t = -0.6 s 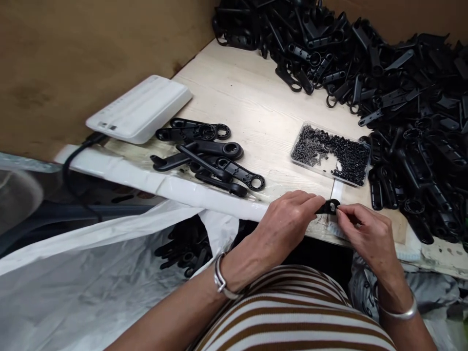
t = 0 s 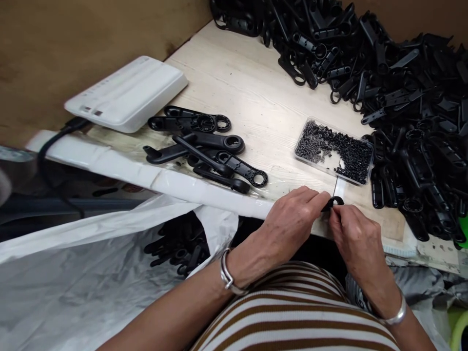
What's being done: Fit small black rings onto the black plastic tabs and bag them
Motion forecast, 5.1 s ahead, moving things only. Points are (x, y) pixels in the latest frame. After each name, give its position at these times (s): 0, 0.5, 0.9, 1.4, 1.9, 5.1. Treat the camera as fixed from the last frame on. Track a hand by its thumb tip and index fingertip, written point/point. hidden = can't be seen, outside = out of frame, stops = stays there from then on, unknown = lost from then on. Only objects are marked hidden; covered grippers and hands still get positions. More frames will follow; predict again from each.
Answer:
black plastic tab: (201, 144) (201, 144) (201, 144) (201, 144) (201, 144) (221, 147)
black plastic tab: (198, 118) (198, 118) (198, 118) (198, 118) (198, 118) (215, 123)
left hand: (312, 211)/(323, 209) (312, 209)/(325, 207) (311, 209)/(325, 206) (311, 209)/(324, 208) (314, 206)/(324, 207) (223, 128)/(221, 120)

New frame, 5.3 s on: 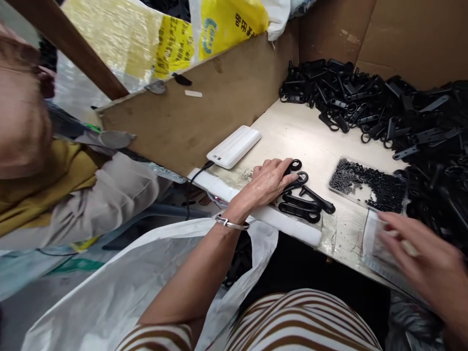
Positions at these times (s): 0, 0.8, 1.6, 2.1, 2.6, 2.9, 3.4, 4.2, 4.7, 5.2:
black plastic tab: (318, 199) (334, 202) (353, 219) stops
black plastic tab: (298, 212) (306, 211) (289, 204) stops
black plastic tab: (301, 202) (314, 204) (297, 198) stops
black plastic tab: (294, 181) (285, 183) stops
left hand: (295, 175)/(294, 166) (309, 204)/(306, 210) (335, 210)/(337, 222) (358, 204)/(366, 203) (361, 198)/(364, 205) (353, 202)/(359, 204) (357, 208)/(356, 205) (364, 213)/(361, 211) (357, 212)/(367, 219) (339, 222)/(341, 230)
right hand: (386, 240)/(381, 218) (347, 219)/(345, 221) (360, 190)/(355, 197) (367, 200)/(369, 206) (382, 191)/(379, 197) (373, 191)/(367, 194) (370, 197)/(365, 197) (366, 211)/(364, 214) (366, 213)/(361, 216) (383, 231)/(379, 234)

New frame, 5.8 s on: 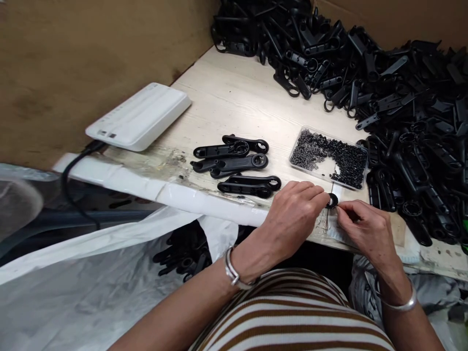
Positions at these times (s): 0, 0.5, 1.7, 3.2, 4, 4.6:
left hand: (318, 201)/(322, 207) (320, 203)/(324, 209) (322, 208)/(326, 211) (311, 209)/(321, 210) (309, 210)/(322, 208) (322, 209)/(331, 206)
right hand: (341, 209)/(337, 213) (339, 210)/(333, 215) (339, 212)/(334, 216) (333, 211)/(331, 220) (331, 207)/(332, 218) (335, 213)/(342, 197)

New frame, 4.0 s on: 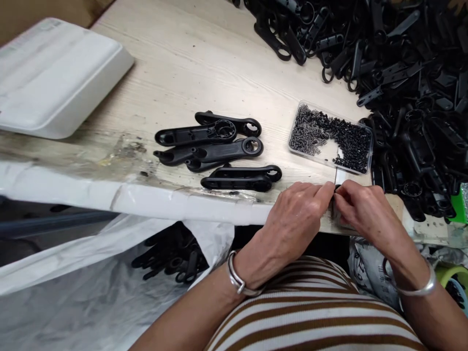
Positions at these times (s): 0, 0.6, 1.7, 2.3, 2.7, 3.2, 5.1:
black plastic tab: (336, 191) (346, 193) (348, 197) (352, 194) (352, 194) (352, 191) hidden
left hand: (315, 199)/(329, 196) (335, 200)/(345, 196) (345, 207)/(350, 201) (347, 206)/(361, 208) (339, 208)/(359, 210) (340, 207)/(362, 207) unknown
right hand: (338, 195)/(339, 206) (348, 203)/(350, 183) (350, 198)/(350, 188) (364, 199)/(354, 184) (365, 199)/(356, 184) (367, 198)/(355, 182) outside

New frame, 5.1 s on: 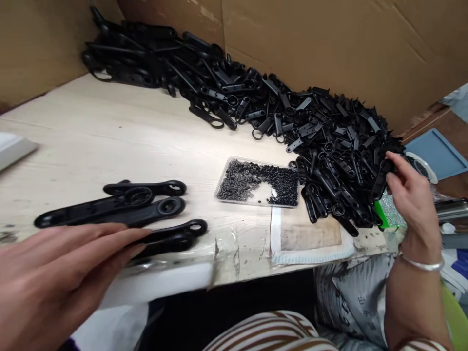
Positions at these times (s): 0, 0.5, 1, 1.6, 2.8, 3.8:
black plastic tab: (161, 246) (164, 247) (200, 238) (248, 236) (255, 249) (235, 241)
black plastic tab: (170, 232) (181, 232) (217, 227) (207, 216) (207, 216) (227, 212)

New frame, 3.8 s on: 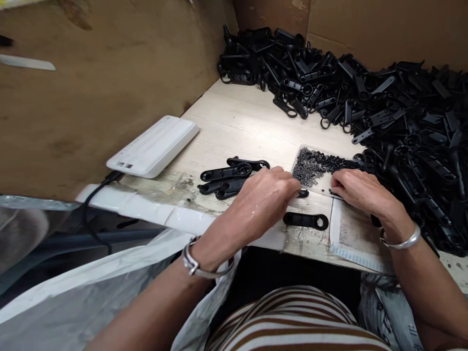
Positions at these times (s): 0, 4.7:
black plastic tab: (301, 193) (276, 190)
left hand: (289, 189)/(291, 200) (339, 197)/(337, 189)
right hand: (338, 186)/(340, 194) (350, 203)/(349, 198)

